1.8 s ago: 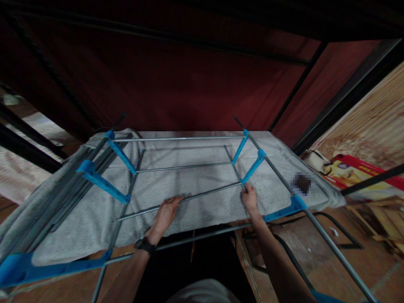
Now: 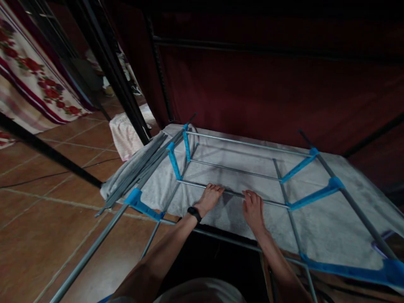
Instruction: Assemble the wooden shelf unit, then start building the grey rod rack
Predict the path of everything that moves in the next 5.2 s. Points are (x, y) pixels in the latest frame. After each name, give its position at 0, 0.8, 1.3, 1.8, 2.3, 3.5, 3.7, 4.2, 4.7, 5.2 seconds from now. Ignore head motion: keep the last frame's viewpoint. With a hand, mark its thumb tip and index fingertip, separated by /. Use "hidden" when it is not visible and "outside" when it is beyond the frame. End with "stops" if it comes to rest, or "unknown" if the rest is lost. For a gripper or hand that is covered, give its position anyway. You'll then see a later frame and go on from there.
left hand: (219, 194)/(225, 192) (179, 185)/(180, 181) (177, 185)/(178, 181) (176, 185)/(177, 179) (177, 185)/(178, 180) stops
right hand: (247, 203)/(243, 192) (223, 194)/(215, 189) (184, 185)/(183, 184) (182, 184)/(181, 185) (180, 183)/(181, 184) (177, 182)/(180, 183) (177, 182)/(180, 184) (180, 182)/(179, 185) (179, 183)/(179, 185) (180, 183)/(182, 182)

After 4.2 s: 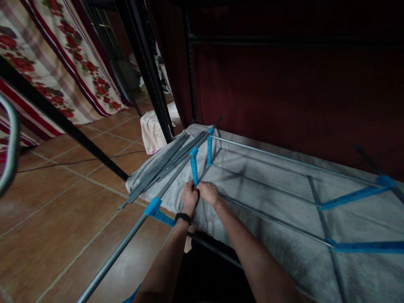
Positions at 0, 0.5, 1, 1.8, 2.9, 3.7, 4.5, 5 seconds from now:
right hand: (198, 187)/(197, 189) (198, 188)/(197, 189) (198, 188)/(200, 187) (203, 189)/(204, 190) (259, 213)/(261, 213) (258, 212)/(261, 213) (262, 213)/(264, 214) (261, 212)/(264, 212)

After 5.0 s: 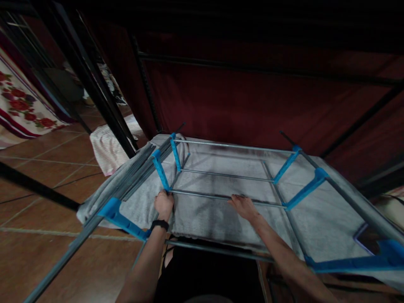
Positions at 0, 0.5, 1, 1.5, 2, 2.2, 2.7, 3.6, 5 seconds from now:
grey metal rod: (226, 198) (227, 188) (226, 189) (228, 192) (227, 191) (225, 190) (223, 194) (226, 195) (229, 195)
left hand: (170, 194)/(168, 195) (177, 186)/(175, 186) (176, 188)/(174, 187) unknown
right hand: (229, 202)/(232, 202) (231, 192)/(234, 193) (230, 193)/(233, 194) (230, 194)/(232, 196) (240, 195)/(239, 193) (256, 199)/(254, 194) (256, 200)/(254, 198) (247, 200)/(248, 199) (240, 198)/(239, 200)

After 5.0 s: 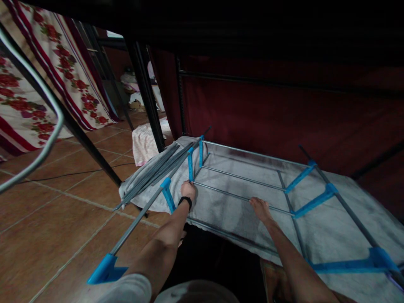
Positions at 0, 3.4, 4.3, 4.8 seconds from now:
right hand: (251, 202)/(249, 204) (249, 211)/(244, 206) stops

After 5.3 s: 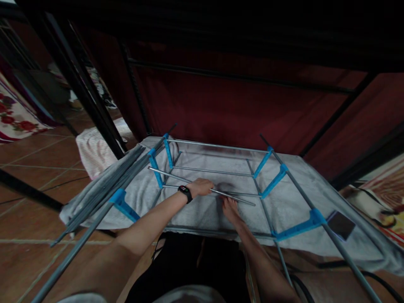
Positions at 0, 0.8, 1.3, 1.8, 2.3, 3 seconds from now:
grey metal rod: (202, 186) (206, 200) (201, 205) (200, 207) (200, 201) (200, 198)
left hand: (211, 193)/(211, 193) (209, 204)/(211, 204) (209, 208)/(211, 207) (206, 209)/(209, 209) (206, 202)/(210, 201) (204, 199)/(211, 198)
right hand: (225, 204)/(220, 198) (230, 222)/(223, 218) (232, 237)/(229, 234) (231, 245)/(229, 243) (233, 242)/(233, 247) (246, 228)/(244, 221)

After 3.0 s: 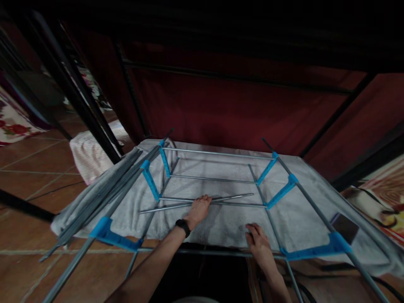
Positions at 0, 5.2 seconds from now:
grey metal rod: (199, 203) (215, 177)
left hand: (204, 204)/(211, 202) (218, 181)/(224, 179)
right hand: (248, 234)/(246, 226) (180, 176)/(176, 176)

